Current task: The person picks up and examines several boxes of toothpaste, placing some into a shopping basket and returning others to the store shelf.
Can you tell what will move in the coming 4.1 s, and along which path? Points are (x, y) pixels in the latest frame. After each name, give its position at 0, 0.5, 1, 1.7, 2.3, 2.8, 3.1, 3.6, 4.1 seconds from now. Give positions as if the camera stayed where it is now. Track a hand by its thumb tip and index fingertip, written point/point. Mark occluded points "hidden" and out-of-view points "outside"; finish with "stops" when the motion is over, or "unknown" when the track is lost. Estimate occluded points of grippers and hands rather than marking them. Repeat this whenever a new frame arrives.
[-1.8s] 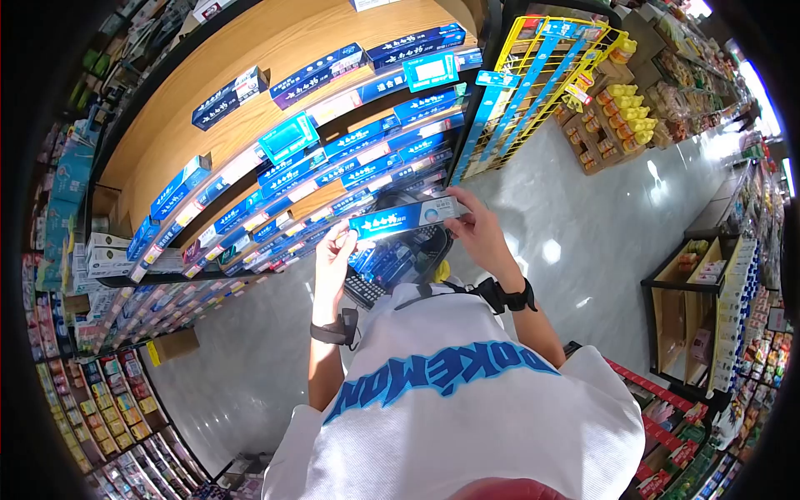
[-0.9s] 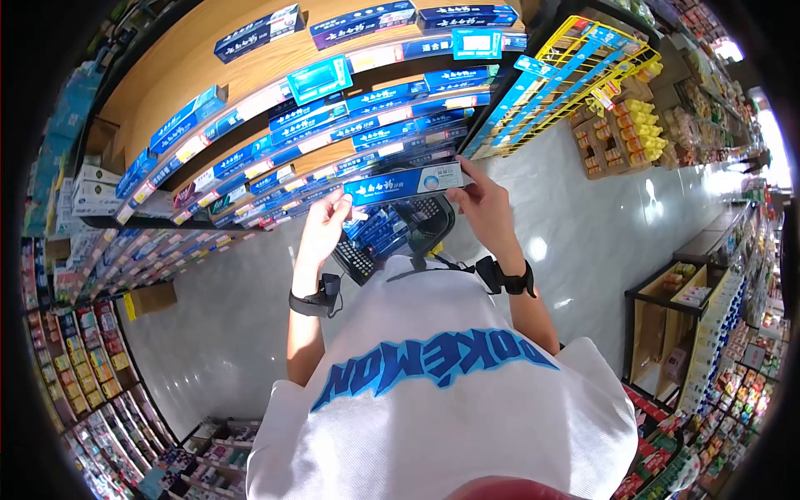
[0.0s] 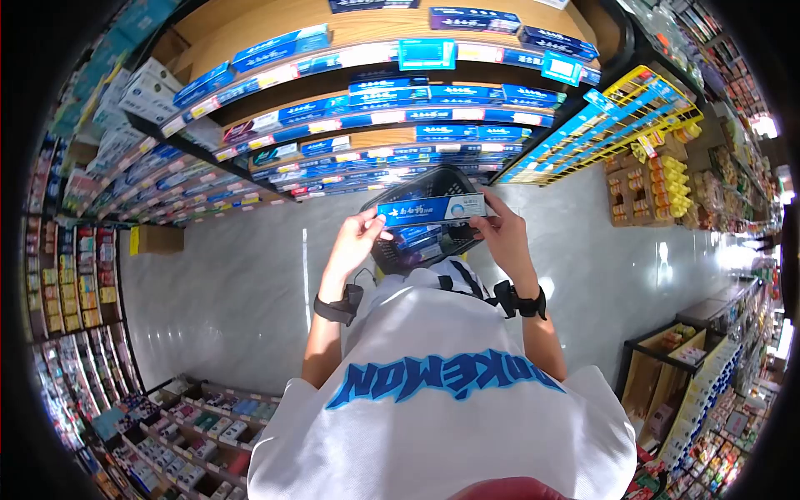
blue and silver toothpaste box: (430, 210) (397, 233) (406, 241) (428, 230) (422, 222) (427, 242) (425, 243) (439, 235) (423, 235)
large blue toothpaste box with green end: hidden hidden hidden hidden hidden hidden hidden (414, 219) (397, 228)
left hand: (385, 219)/(390, 214) (351, 244)/(356, 233) (359, 245)/(366, 245) (387, 235)/(391, 232) (400, 230)/(400, 229) (412, 245)/(411, 245) (405, 245)/(404, 248) (414, 241)/(403, 223) (396, 244)/(383, 242)
right hand: (473, 220)/(481, 190) (437, 242)/(446, 213) (445, 254)/(454, 226) (466, 238)/(473, 217) (441, 222)/(446, 210) (440, 237)/(452, 230) (440, 235)/(445, 231) (457, 229)/(457, 225) (430, 241)/(434, 226)

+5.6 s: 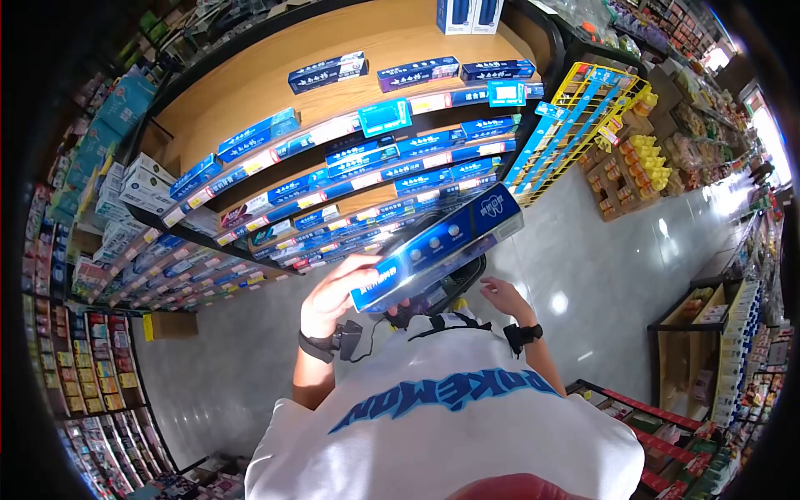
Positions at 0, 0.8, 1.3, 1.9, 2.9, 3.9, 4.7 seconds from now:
large blue toothpaste box with green end: (436, 247) (430, 208) (439, 192) (430, 193) (450, 231) (489, 202) (476, 121)
left hand: (372, 276)/(395, 262) (393, 257)/(386, 205) (400, 219)/(384, 164) (395, 218)/(365, 167) (421, 252)/(407, 228) (455, 221)/(449, 204) (463, 134)/(457, 124)
right hand: (482, 289)/(482, 280) (470, 209)/(487, 165) (485, 207)/(498, 167) (475, 207)/(490, 169) (483, 229)/(489, 211) (520, 209)/(524, 179) (504, 157)/(510, 137)

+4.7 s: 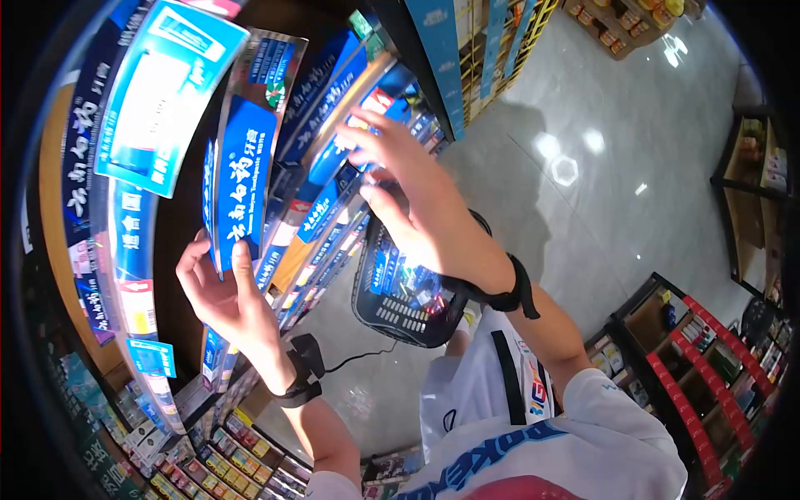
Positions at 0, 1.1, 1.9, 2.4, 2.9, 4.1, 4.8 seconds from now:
large blue toothpaste box with green end: (248, 156) (300, 404) outside outside outside hidden hidden
left hand: (239, 242)/(210, 241) (293, 449)/(270, 446) outside outside outside (190, 302)/(183, 298) (353, 337)/(348, 328)
right hand: (372, 191)/(344, 130) (605, 444)/(598, 461) unknown

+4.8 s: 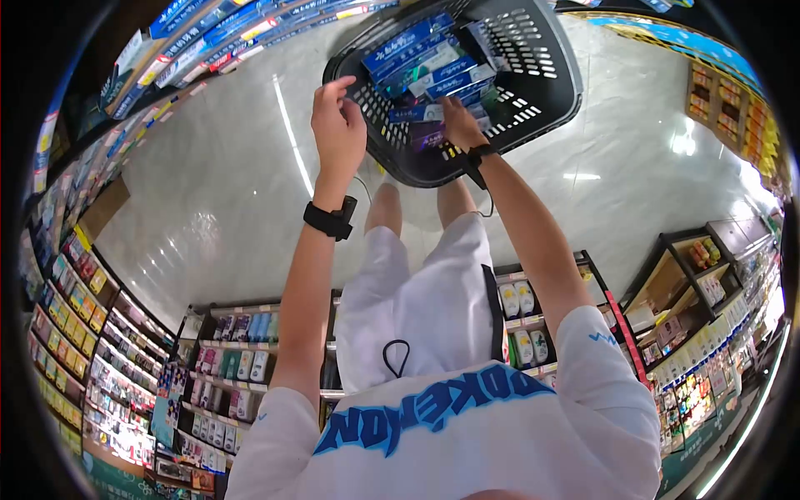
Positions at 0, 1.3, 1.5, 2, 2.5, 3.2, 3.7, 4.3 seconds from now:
blue and silver toothpaste box: (422, 114) (294, 487) outside outside outside outside (305, 422) outside
left hand: (346, 102)/(353, 79) (220, 472)/(198, 452) outside/(213, 491) outside outside outside (232, 442)/(212, 401) (144, 19)/(141, 20)
right hand: (442, 125)/(441, 98) outside outside outside outside outside outside outside

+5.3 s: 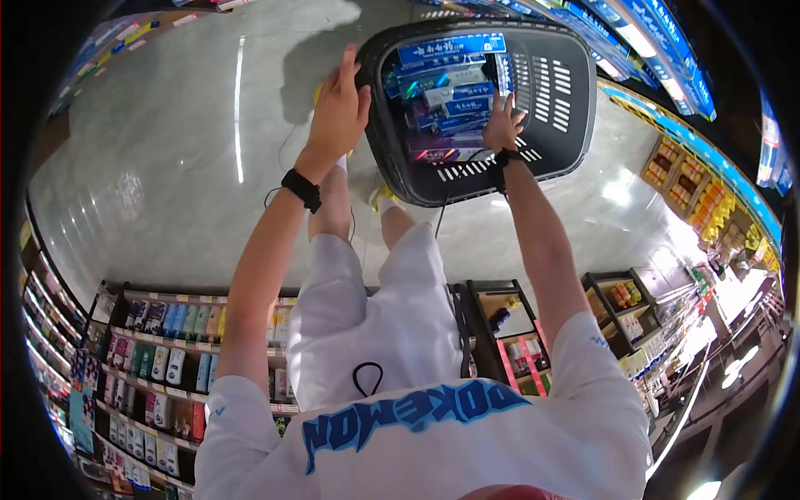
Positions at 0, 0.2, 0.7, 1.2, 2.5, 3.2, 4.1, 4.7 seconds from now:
blue and silver toothpaste box: (468, 106) (468, 106) (453, 110) (441, 116) hidden hidden hidden hidden
long blue toothpaste box: (451, 47) (451, 47) (451, 47) (451, 47) (451, 47) (454, 52) (577, 284) (664, 437)
left hand: (366, 87)/(353, 47) (365, 102)/(351, 61) (374, 110)/(361, 65) (380, 131)/(374, 90) unknown
right hand: (493, 127)/(498, 97) (494, 116)/(491, 93) (480, 120)/(489, 107) (458, 116)/(457, 92) unknown

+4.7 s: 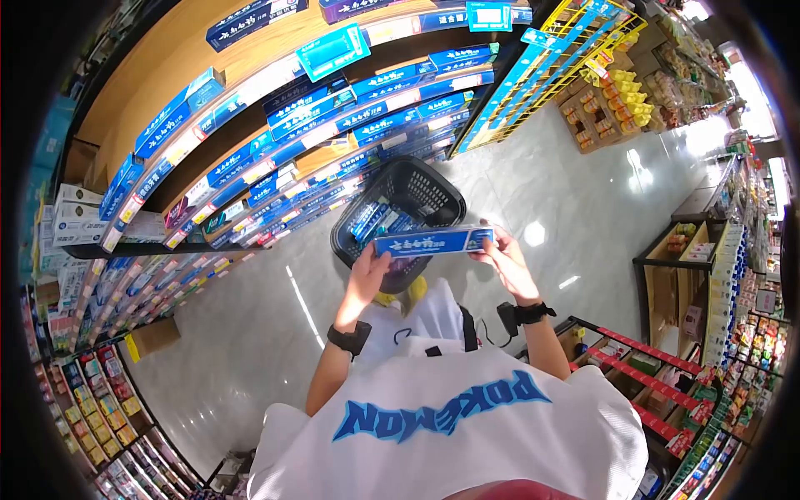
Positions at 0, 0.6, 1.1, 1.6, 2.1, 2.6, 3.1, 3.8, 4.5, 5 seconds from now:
long blue toothpaste box: (434, 242) (392, 121) (381, 125) hidden hidden hidden hidden hidden hidden hidden
blue and silver toothpaste box: hidden (398, 225) (398, 225) (398, 225) (392, 233) (375, 249) (299, 292) (272, 245) (270, 184) (274, 181)
left hand: (385, 253)/(388, 245) (367, 128)/(356, 120) (360, 117)/(351, 116) (355, 135)/(350, 128) (377, 251)/(374, 245) (341, 258)/(335, 252) (283, 290)/(259, 260) (259, 261)/(250, 261) (253, 175)/(248, 170) (263, 181)/(261, 177)
right hand: (484, 239)/(482, 225) (412, 108)/(417, 98) (392, 106)/(389, 95) (400, 130)/(398, 124) (402, 225)/(394, 214) (396, 231)/(378, 224) (347, 293)/(334, 265) (308, 233)/(300, 208) (268, 166)/(274, 158) (274, 175)/(277, 169)

